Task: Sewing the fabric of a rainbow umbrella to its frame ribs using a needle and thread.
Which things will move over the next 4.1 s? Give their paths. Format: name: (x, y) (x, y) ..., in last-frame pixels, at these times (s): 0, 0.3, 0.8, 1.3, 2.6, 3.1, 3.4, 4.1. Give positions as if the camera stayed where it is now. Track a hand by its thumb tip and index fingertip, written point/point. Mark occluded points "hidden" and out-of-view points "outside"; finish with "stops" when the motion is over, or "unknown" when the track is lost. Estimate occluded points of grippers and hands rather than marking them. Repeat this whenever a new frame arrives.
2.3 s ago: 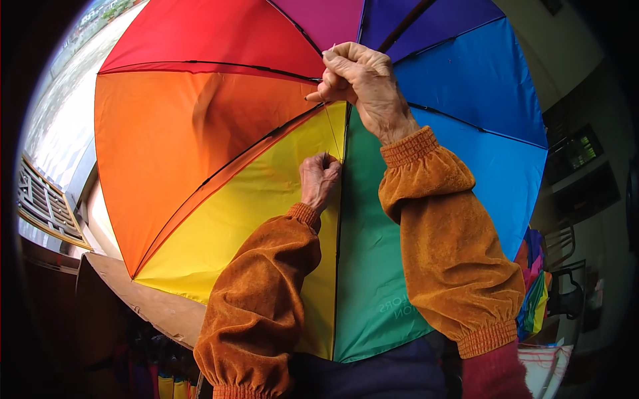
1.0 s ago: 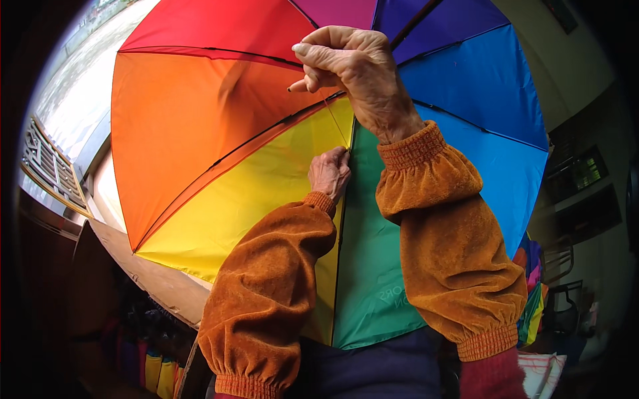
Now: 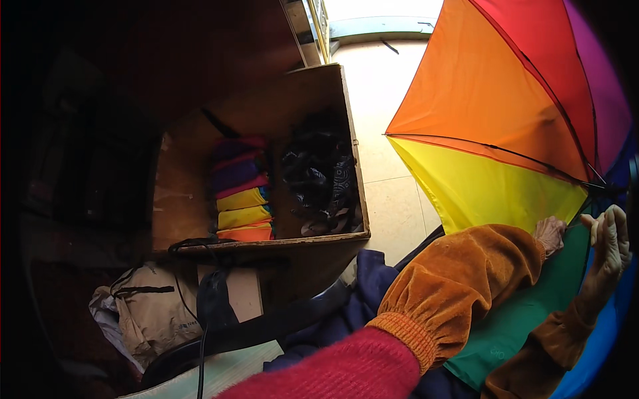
open rainbow umbrella: (569, 190) (572, 199) (556, 198) (584, 200) (594, 222) (578, 231) stops
sewing needle with orange thread: (589, 219) hidden hidden hidden (561, 340) (524, 288) (506, 278) (517, 271)
left hand: (558, 235)/(559, 232) (569, 242)/(569, 240) (570, 248)/(572, 231) (566, 220)/(564, 223) (502, 270)/(497, 274) (505, 266)/(503, 268) (502, 264)/(500, 265) (508, 267)/(506, 269)
right hand: (610, 218)/(606, 202) (605, 237)/(606, 217) unknown

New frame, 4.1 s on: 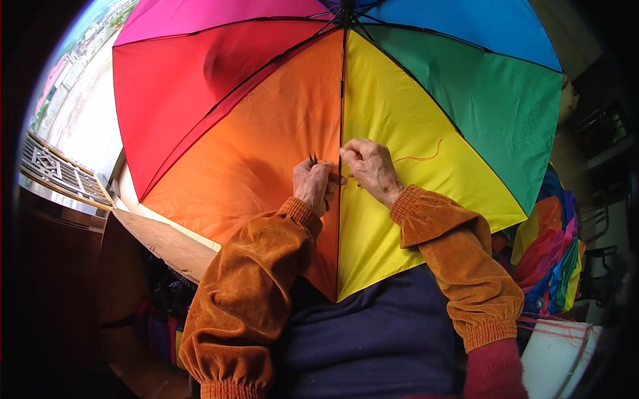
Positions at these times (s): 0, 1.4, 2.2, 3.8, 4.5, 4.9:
sewing needle with orange thread: (340, 156) (345, 163) (352, 167) (339, 169) (340, 162) (343, 167)
right hand: (343, 156)/(351, 163) (351, 164)/(352, 165) (360, 160)/(362, 160) (347, 169)/(351, 172) (340, 155)/(353, 173) (346, 165)/(350, 166)

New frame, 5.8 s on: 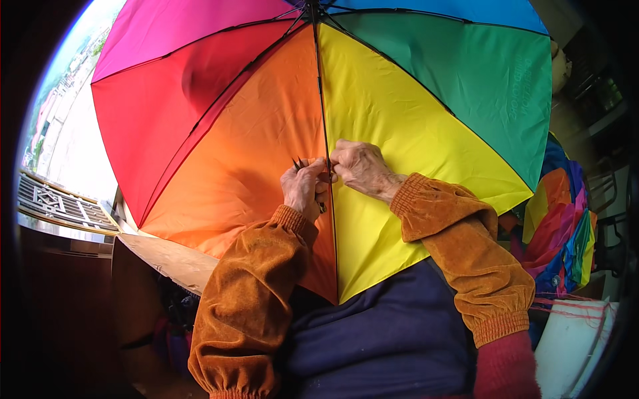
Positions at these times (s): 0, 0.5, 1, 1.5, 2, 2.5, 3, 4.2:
sewing needle with orange thread: (330, 163) (388, 163) (339, 164) (346, 156) (384, 127) (323, 147) (316, 127) (322, 167)
small black thread snips: (300, 167) (303, 165) (305, 165) (305, 165) (308, 165) (293, 170) (310, 170) (288, 155)
left hand: (320, 162)/(322, 164) (315, 159)/(313, 163) (314, 158)/(311, 163) (315, 161)/(311, 162) (318, 160)/(315, 164) (314, 158)/(313, 163) (336, 170)/(329, 173) (306, 149)/(304, 159)
right hand: (340, 166)/(341, 164) (398, 162)/(402, 162) (348, 162)/(350, 160) (363, 136)/(365, 143) (380, 128)/(382, 136) (319, 148)/(329, 153) (316, 122)/(323, 135) (328, 165)/(332, 167)

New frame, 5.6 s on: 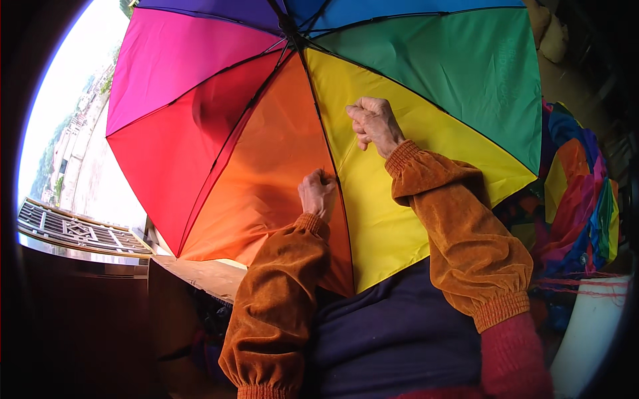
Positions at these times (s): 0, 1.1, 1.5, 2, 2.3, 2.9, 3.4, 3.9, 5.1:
sewing needle with orange thread: (349, 108) (334, 172) (328, 168) (330, 127) (312, 101) (314, 100) (303, 75) (258, 106) (262, 98)
small black thread snips: (323, 179) (300, 170) (305, 169) (311, 169) (313, 170) (320, 178) (321, 182) (321, 193) (328, 186)
left hand: (330, 177)/(327, 181) (313, 163)/(314, 172) (317, 161)/(315, 171) (325, 165)/(323, 171) (327, 175)/(325, 173) (330, 183)/(331, 180) (326, 176)/(323, 176) (324, 188)/(321, 192) (330, 185)/(329, 183)
right hand: (349, 106)/(354, 116) (338, 168)/(343, 168) (329, 167)/(335, 166) (331, 126)/(335, 133) (311, 101)/(311, 104) (319, 102)/(308, 100) (307, 80)/(294, 77) (264, 104)/(251, 114) (271, 95)/(255, 101)

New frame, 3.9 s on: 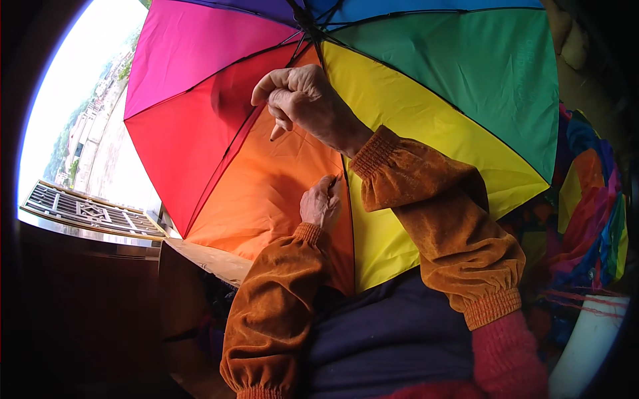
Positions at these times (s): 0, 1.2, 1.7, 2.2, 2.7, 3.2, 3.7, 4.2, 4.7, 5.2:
open rainbow umbrella: (324, 80) (322, 83) (321, 80) (323, 76) (324, 77) (319, 58) (317, 50) stops
sewing needle with orange thread: (268, 98) (271, 91) (280, 83) (293, 79) (276, 95) (457, 45) (349, 91) (344, 99) (336, 92) (344, 107)
small black thread snips: (332, 186) (338, 179) (340, 176) (342, 177) (343, 176) (320, 127) (314, 106) stops
left hand: (334, 181)/(332, 184) (341, 178)/(340, 176) (337, 179)/(338, 177) (339, 178)/(340, 177) (342, 178)/(340, 178) (330, 125)/(332, 132) (328, 100)/(330, 104) (327, 98)/(330, 101) (329, 93)/(330, 99) (320, 95)/(322, 101)
right hand: (274, 96)/(260, 106) (280, 87)/(264, 93) (288, 78)/(272, 83) (294, 76)/(279, 84) (275, 86)/(261, 94) (472, 40)/(466, 41) (352, 94)/(356, 95) (350, 101)/(355, 102) (343, 95)/(343, 93) (344, 108)/(354, 114)

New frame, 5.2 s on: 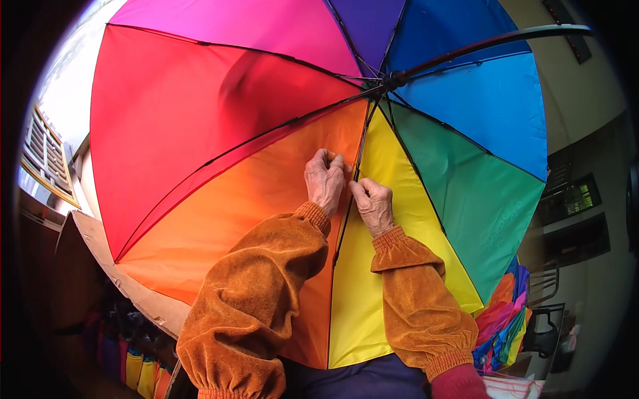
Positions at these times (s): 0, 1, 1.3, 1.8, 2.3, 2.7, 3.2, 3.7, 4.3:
sewing needle with orange thread: (352, 181) (391, 171) (458, 162) (358, 175) (357, 163) (365, 162) (362, 163) (360, 165) hidden
left hand: (336, 154)/(335, 161) (354, 161)/(347, 168) (357, 168)/(349, 172) (347, 161)/(345, 168) (351, 157)/(348, 164) (341, 152)/(338, 161) (343, 155)/(339, 163) stops
right hand: (353, 182)/(358, 192) (396, 169)/(394, 171) (456, 165)/(454, 167) (365, 179)/(363, 179) (362, 168)/(358, 166) (368, 165)/(368, 161) stops

